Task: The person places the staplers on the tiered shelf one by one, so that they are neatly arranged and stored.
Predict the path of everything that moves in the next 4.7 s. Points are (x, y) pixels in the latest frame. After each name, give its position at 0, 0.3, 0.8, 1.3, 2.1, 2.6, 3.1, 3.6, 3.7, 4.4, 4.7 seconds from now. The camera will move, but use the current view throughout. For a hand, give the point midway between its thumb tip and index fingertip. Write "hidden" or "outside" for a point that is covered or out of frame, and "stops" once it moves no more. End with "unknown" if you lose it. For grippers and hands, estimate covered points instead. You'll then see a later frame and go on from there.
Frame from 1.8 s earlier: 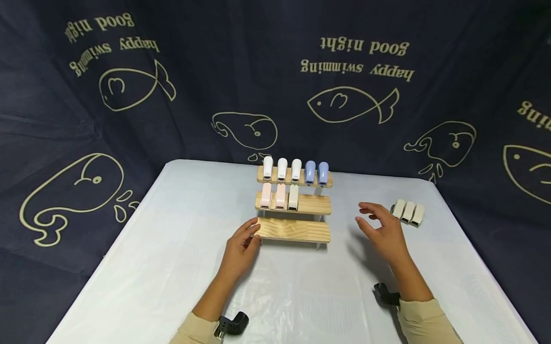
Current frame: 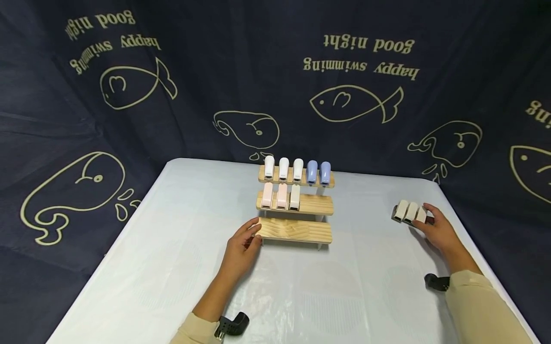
cream mini stapler: (420, 216) (420, 218) (419, 221) (419, 223) (423, 224) (401, 215) (365, 206) (332, 206) (326, 206) (309, 205) (307, 203)
right hand: (423, 213) (422, 218) (425, 221) (425, 224) (426, 222) (406, 213) (367, 205) (333, 205) (327, 205) (309, 204) (308, 203)

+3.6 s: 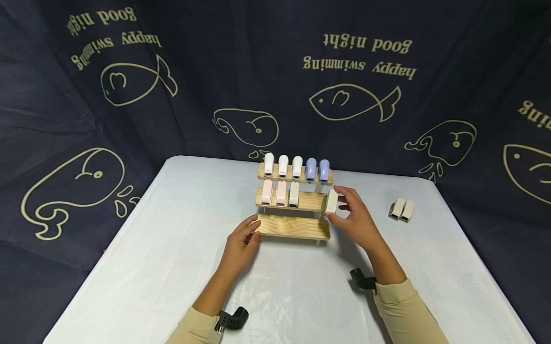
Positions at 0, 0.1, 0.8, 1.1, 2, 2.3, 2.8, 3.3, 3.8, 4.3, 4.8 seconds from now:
cream mini stapler: (331, 203) (325, 202) (308, 202) (306, 200) (306, 196) stops
right hand: (331, 202) (326, 202) (308, 201) stops

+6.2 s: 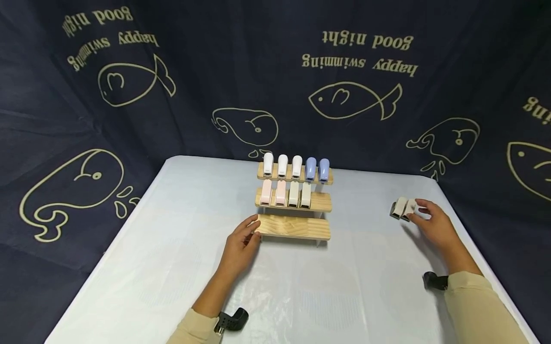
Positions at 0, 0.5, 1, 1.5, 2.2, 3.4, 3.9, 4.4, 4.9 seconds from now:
cream mini stapler: (409, 209) (409, 210) (408, 210) (408, 212) (404, 210) (334, 199) (320, 201) (318, 198) (318, 197)
right hand: (414, 207) (412, 207) (411, 208) (411, 210) (408, 208) (335, 199) (322, 201) (319, 200) (318, 198)

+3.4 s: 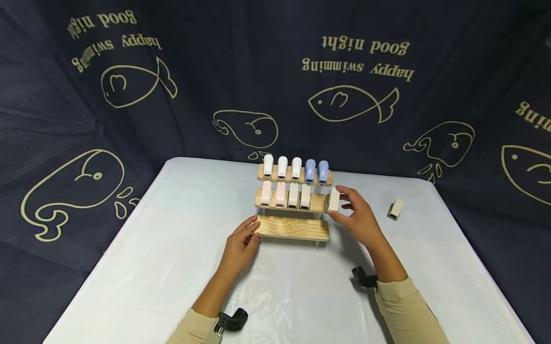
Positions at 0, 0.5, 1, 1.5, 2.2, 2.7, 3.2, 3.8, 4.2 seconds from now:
cream mini stapler: (333, 200) (320, 201) (317, 199) stops
right hand: (334, 200) (321, 202) (318, 201) (317, 199) (317, 199) (321, 201) (351, 204) (389, 202) (400, 205)

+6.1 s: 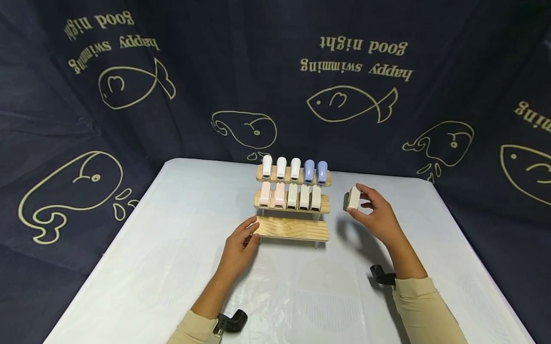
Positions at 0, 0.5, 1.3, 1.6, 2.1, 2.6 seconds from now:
cream mini stapler: (352, 199) (329, 199) stops
right hand: (354, 197) (331, 199) (327, 200) stops

